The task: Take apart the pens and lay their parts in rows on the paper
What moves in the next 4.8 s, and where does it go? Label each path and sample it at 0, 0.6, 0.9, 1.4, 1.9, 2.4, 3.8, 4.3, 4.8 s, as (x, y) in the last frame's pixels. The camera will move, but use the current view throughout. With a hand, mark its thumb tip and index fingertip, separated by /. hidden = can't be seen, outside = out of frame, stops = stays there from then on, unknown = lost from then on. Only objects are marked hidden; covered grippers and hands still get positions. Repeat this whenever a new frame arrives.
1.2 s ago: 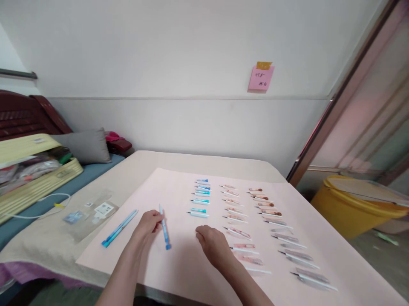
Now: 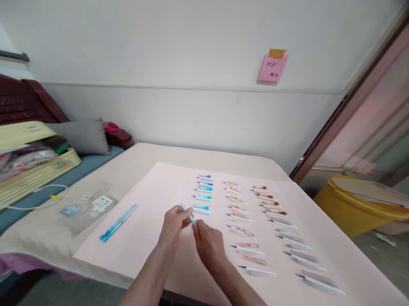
blue pen: (191, 218) (193, 217) (194, 216) (194, 217) (183, 214) (198, 219) (200, 223) (209, 232) (210, 233)
left hand: (192, 208)/(189, 213) (191, 208)/(189, 210) (192, 210)/(192, 208) (193, 209)/(192, 207) (179, 205)/(177, 208) (187, 208)/(185, 211) (198, 217)/(198, 217) (211, 229)/(211, 224) (215, 230)/(215, 226)
right hand: (196, 225)/(196, 231) (199, 223)/(198, 232) (200, 222)/(199, 231) (199, 223)/(200, 231) (201, 224)/(202, 232) (206, 224)/(207, 228) (206, 228)/(205, 227) (209, 219)/(207, 225) (209, 217)/(202, 227)

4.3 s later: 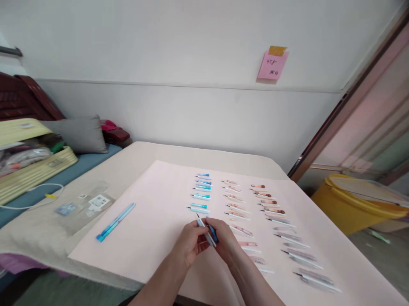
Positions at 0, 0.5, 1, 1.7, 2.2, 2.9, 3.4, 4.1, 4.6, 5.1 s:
blue pen: (206, 231) (208, 233) (194, 220) (197, 220) (197, 219) stops
turquoise pen: (116, 223) (116, 223) (116, 223) (116, 223) (116, 223) (116, 223) (116, 223) (116, 223) (150, 225) (204, 235)
left hand: (209, 228)/(209, 223) (212, 230)/(212, 225) (196, 217)/(194, 216) (199, 222)/(197, 219) (201, 228)/(198, 223) (196, 230)/(193, 228) (154, 204)/(154, 203) (137, 213)/(137, 212) (152, 208)/(150, 212) (198, 214)/(199, 214)
right hand: (207, 218)/(204, 224) (206, 217)/(200, 226) (202, 220)/(200, 220) (204, 224)/(202, 220) (207, 223)/(203, 216) (213, 217)/(208, 217) (212, 222)/(208, 223) (216, 222)/(212, 223) (210, 227)/(206, 232) (202, 228)/(199, 237)

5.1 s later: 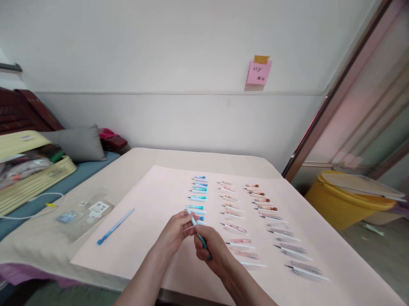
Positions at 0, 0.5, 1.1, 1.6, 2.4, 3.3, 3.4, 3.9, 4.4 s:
turquoise pen: (199, 233) (193, 224) (193, 223) (193, 223) (188, 222) (200, 218) (201, 218) (198, 227) (204, 234)
left hand: (193, 214)/(194, 214) (191, 213)/(192, 213) (192, 214)/(192, 211) (192, 215)/(192, 215) (180, 207)/(176, 213) (181, 209)/(179, 212) (185, 212)/(183, 214) (196, 222)/(195, 220) (205, 232)/(206, 226)
right hand: (197, 227)/(193, 234) (196, 232)/(194, 238) (197, 232)/(195, 239) (197, 232)/(195, 240) (198, 231)/(194, 235) (214, 222)/(214, 219) (213, 221)/(212, 220) (201, 227)/(202, 234) (208, 219)/(203, 225)

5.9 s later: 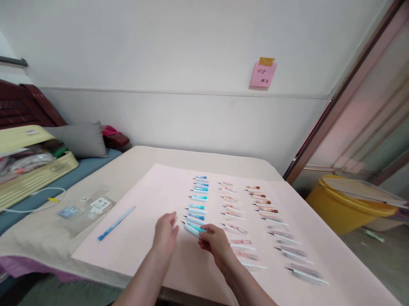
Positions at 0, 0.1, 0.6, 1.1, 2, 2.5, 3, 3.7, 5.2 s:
blue pen: (118, 223) (118, 223) (118, 223) (118, 223) (118, 223) (142, 218) (202, 231) (200, 221) (198, 222)
left hand: (176, 213)/(173, 213) (158, 206)/(154, 206) stops
right hand: (201, 233)/(200, 229) (200, 235)/(200, 231) (200, 234)/(198, 229) (202, 231)/(201, 227) (196, 244)/(193, 250) (198, 239)/(196, 247) (202, 222)/(199, 241) (198, 228)/(200, 239) (198, 229)/(196, 239)

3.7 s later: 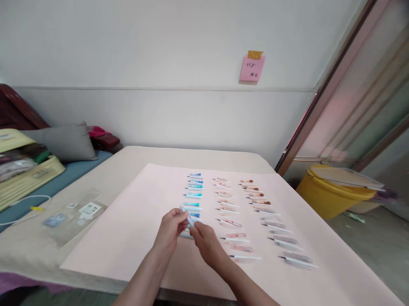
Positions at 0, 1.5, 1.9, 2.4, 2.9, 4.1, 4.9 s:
blue pen: (190, 221) (188, 221) (187, 221) (182, 220) (174, 218) (184, 220) (202, 233)
left hand: (188, 211)/(185, 216) (187, 210)/(187, 209) (186, 210)/(185, 211) (180, 207)/(178, 210) (163, 205)/(161, 205) (179, 211)/(178, 211) (205, 230)/(205, 227)
right hand: (192, 226)/(194, 237) (192, 227)/(190, 237) (192, 227)/(190, 237) (191, 227)/(189, 237) (192, 230)/(188, 240) (197, 222)/(195, 232) (201, 219)/(201, 228)

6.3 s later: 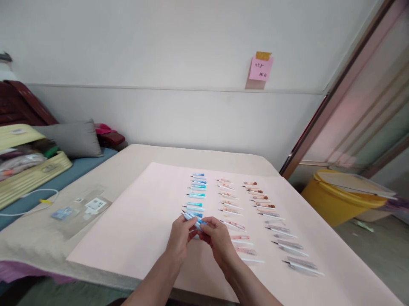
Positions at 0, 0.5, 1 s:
blue pen: (195, 222) (188, 238) (190, 242)
left hand: (197, 216)/(197, 216) (173, 203)/(170, 204) (181, 217)/(181, 219)
right hand: (200, 224)/(203, 222) (197, 240)/(197, 235) (203, 246)/(198, 244)

